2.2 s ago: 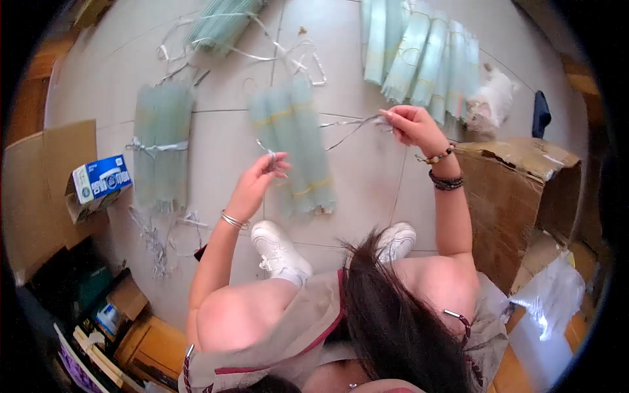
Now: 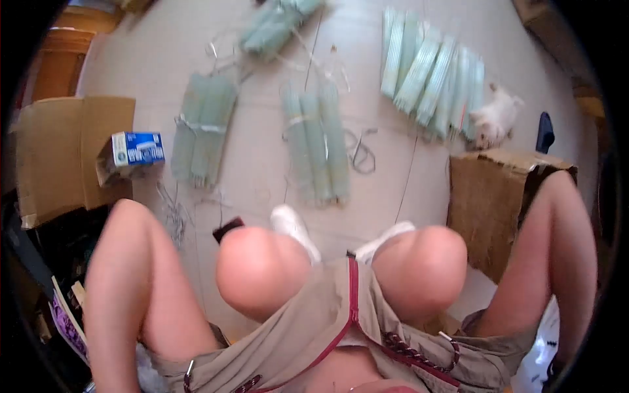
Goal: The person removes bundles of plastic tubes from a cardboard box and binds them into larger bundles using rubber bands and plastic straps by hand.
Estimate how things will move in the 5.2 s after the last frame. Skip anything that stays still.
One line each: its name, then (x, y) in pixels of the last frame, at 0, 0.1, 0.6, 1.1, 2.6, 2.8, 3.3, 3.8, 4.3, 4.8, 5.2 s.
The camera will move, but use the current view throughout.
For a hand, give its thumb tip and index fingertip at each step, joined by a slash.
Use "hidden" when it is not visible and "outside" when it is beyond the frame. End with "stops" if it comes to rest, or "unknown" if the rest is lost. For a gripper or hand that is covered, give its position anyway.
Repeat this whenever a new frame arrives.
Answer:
large bundle of green plastic tubes: (316, 143) (316, 143) (316, 143) (316, 143) (313, 133) (319, 135) (319, 139) (336, 144) (344, 142) stops
silver plastic strap: (356, 152) (356, 152) (357, 150) (282, 135) (299, 160) (305, 148) (322, 134) (338, 139) (355, 138) (346, 140) (344, 141)
right hand: (382, 341)/(342, 322) (397, 360)/(351, 345) (370, 159)/(368, 139) (363, 143)/(362, 136) (332, 166)/(336, 127) (324, 161)/(314, 124) (318, 128)/(328, 148) (358, 135)/(364, 156) (382, 107)/(372, 122) (349, 147)/(348, 139) (345, 148)/(343, 141)

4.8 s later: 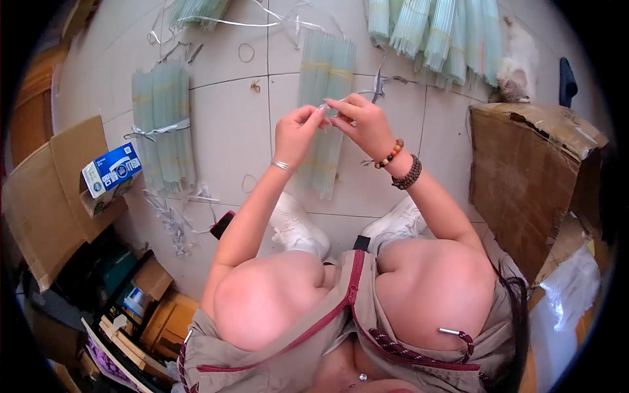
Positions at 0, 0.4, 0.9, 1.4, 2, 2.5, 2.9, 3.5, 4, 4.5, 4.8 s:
large bundle of green plastic tubes: (323, 110) (323, 110) (323, 110) (323, 110) (323, 110) (323, 110) (323, 110) (323, 110) (323, 110) (315, 109) (292, 109)
silver plastic strap: (328, 110) (326, 112) (324, 116) (325, 114) (329, 112) (329, 113) (332, 114) (336, 116) (337, 121) (321, 111) (290, 113)
left hand: (322, 111)/(325, 121) (317, 108)/(323, 118) (316, 110)/(328, 113) (316, 110)/(329, 103) (323, 112)/(332, 104) (324, 113)/(333, 106) (327, 116)/(338, 109) (328, 114)/(339, 113) (333, 118)/(338, 121) (287, 116)/(287, 115) (258, 123)/(250, 127)
right hand: (336, 118)/(332, 107) (331, 118)/(327, 109) (323, 129)/(326, 108) (329, 138)/(323, 94) (338, 128)/(328, 92) (339, 126)/(331, 90) (347, 123)/(351, 105) (344, 112)/(355, 96) (341, 111)/(356, 99) (309, 160)/(333, 142) (291, 150)/(318, 148)

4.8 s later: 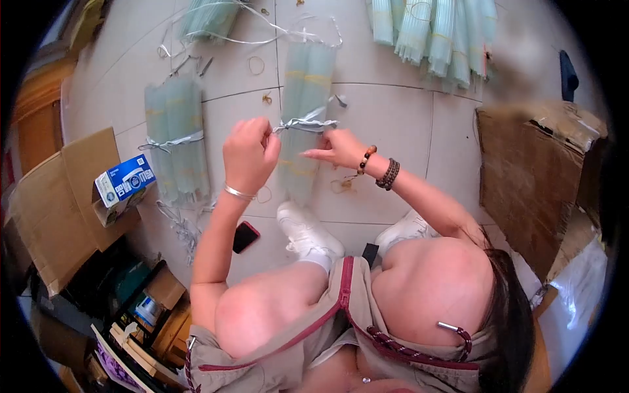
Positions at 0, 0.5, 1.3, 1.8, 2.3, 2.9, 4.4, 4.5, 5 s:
large bundle of green plastic tubes: (305, 120) (298, 114) (301, 128) (310, 129) (280, 126) (259, 101) (555, 167) (544, 172) (535, 174)
silver plastic strap: (303, 124) (305, 115) (302, 128) (316, 125) (285, 127) (261, 107) (571, 138) (565, 140) hidden
left hand: (272, 134)/(265, 137) (302, 132)/(295, 131) (273, 109)/(268, 108) (315, 148)/(293, 131) (278, 146)/(261, 122) (250, 150)/(217, 115) (573, 165)/(566, 157) (548, 151)/(544, 144) (589, 206)/(600, 208)
right hand: (305, 160)/(331, 157) (302, 172)/(299, 161) (325, 138)/(325, 136) (316, 129)/(321, 132) (282, 135)/(284, 136) (263, 143)/(291, 92) (567, 133)/(553, 124) (564, 128)/(550, 122) (562, 112)/(559, 118)

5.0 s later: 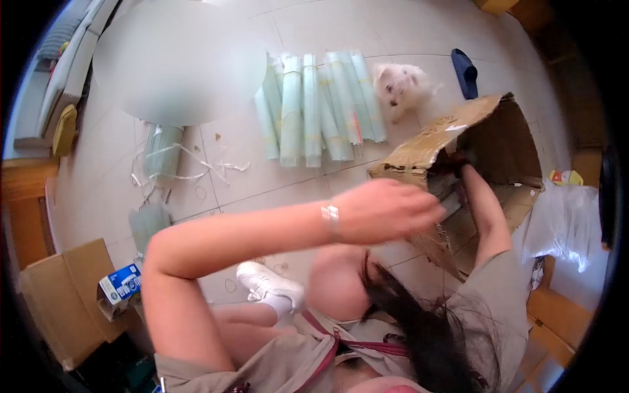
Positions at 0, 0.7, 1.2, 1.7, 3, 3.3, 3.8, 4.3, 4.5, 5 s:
silver plastic strap: hidden hidden hidden hidden (185, 213) (204, 176) (180, 193) (169, 235) (212, 200) (264, 201)
left hand: (410, 223)/(437, 213) (223, 176)/(217, 172) (164, 274)/(158, 278) (217, 283)/(216, 285) (144, 211)/(150, 216) (161, 236)/(163, 240) (176, 224)/(183, 206) (99, 217)/(102, 203) (165, 206)/(175, 200) (217, 209)/(218, 214)
right hand: (453, 120)/(456, 125) (318, 76)/(311, 63) (217, 233)/(217, 226) (219, 230)/(216, 224) (222, 141)/(230, 156) (326, 66)/(315, 66) (228, 125)/(219, 152) (215, 226)/(223, 248) (268, 190)/(274, 215) (323, 210)/(332, 212)

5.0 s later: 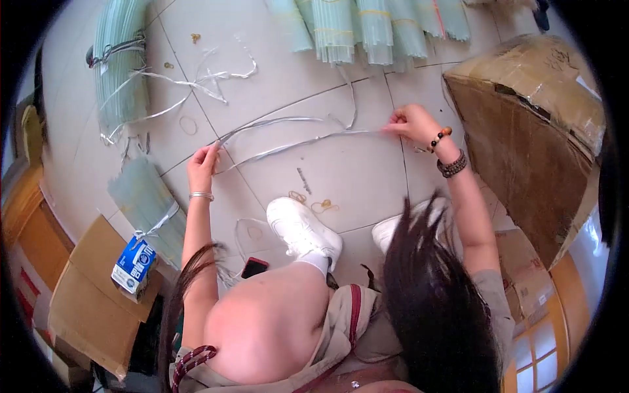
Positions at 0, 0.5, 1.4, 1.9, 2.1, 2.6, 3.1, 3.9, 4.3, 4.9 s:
silver plastic strap: (290, 121) (265, 134) (207, 170) stops
small bundle of green plastic tubes: (293, 22) (293, 22) outside (131, 91) (171, 122) (240, 128) (159, 168) (77, 209) (61, 246) (57, 309)
small bundle of green plastic tubes: (333, 28) (333, 28) outside outside (297, 45) (301, 135) (256, 126) (120, 143) (98, 166) (81, 239)
small bundle of green plastic tubes: (374, 29) (374, 29) (374, 29) (374, 29) (374, 29) (374, 29) (374, 29) (374, 29) outside (313, 21)
small white dog: (471, 7) (471, 7) (471, 7) (471, 7) (471, 7) (471, 7) (471, 7) (483, 13) hidden hidden
left hand: (215, 145)/(219, 151) (203, 169)/(205, 173) outside (216, 109)/(199, 85) (230, 115)/(217, 101) (250, 111)/(236, 96) (236, 141)/(175, 102) (187, 134)/(128, 128) (187, 135)/(126, 130) (197, 157)/(124, 148)
right hand: (385, 128)/(395, 130) (338, 122)/(340, 110) outside (224, 38)/(230, 11) (222, 109)/(215, 75) (234, 112)/(233, 98) (212, 127)/(210, 102) outside outside (225, 98)/(230, 58)

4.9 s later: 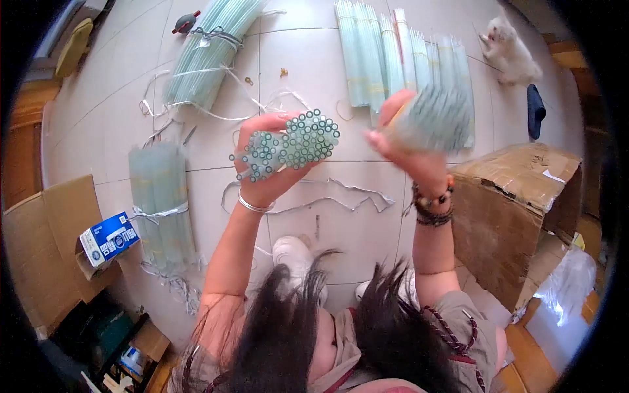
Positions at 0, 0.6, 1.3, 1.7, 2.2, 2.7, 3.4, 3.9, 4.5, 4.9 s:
small bundle of green plastic tubes: (263, 154) (300, 179) (307, 212) (295, 198) (301, 195) (286, 221) stops
small bundle of green plastic tubes: (305, 140) (311, 173) (320, 167) (309, 192) (313, 190) (302, 148) stops
small bundle of green plastic tubes: (425, 122) (381, 170) (344, 175) (324, 188) (335, 188) (324, 211) stops
small bundle of green plastic tubes: (371, 57) (371, 57) (371, 57) (371, 57) (371, 57) (368, 70) (264, 201) (234, 269) (258, 273) (281, 308)
small bundle of green plastic tubes: (351, 54) (351, 54) (351, 54) (351, 54) (351, 54) (351, 54) (351, 54) (337, 57) (389, 172) (353, 260)
left hand: (325, 159)/(283, 117) (313, 189)/(289, 140) (322, 159)/(315, 153) (309, 187)/(302, 188) (302, 181)/(287, 192) (303, 180)/(277, 190) (320, 184)/(302, 166) (298, 202)/(287, 189) (317, 212)/(291, 196) (330, 229)/(309, 212)
right hand: (365, 134)/(378, 116) (335, 169)/(345, 142) (330, 170)/(342, 151) (313, 199)/(330, 186) (359, 97)/(380, 90) (354, 84)/(375, 82) (348, 70)/(373, 62) (350, 56)/(349, 63) (347, 152)/(357, 141) (335, 191)/(340, 171)

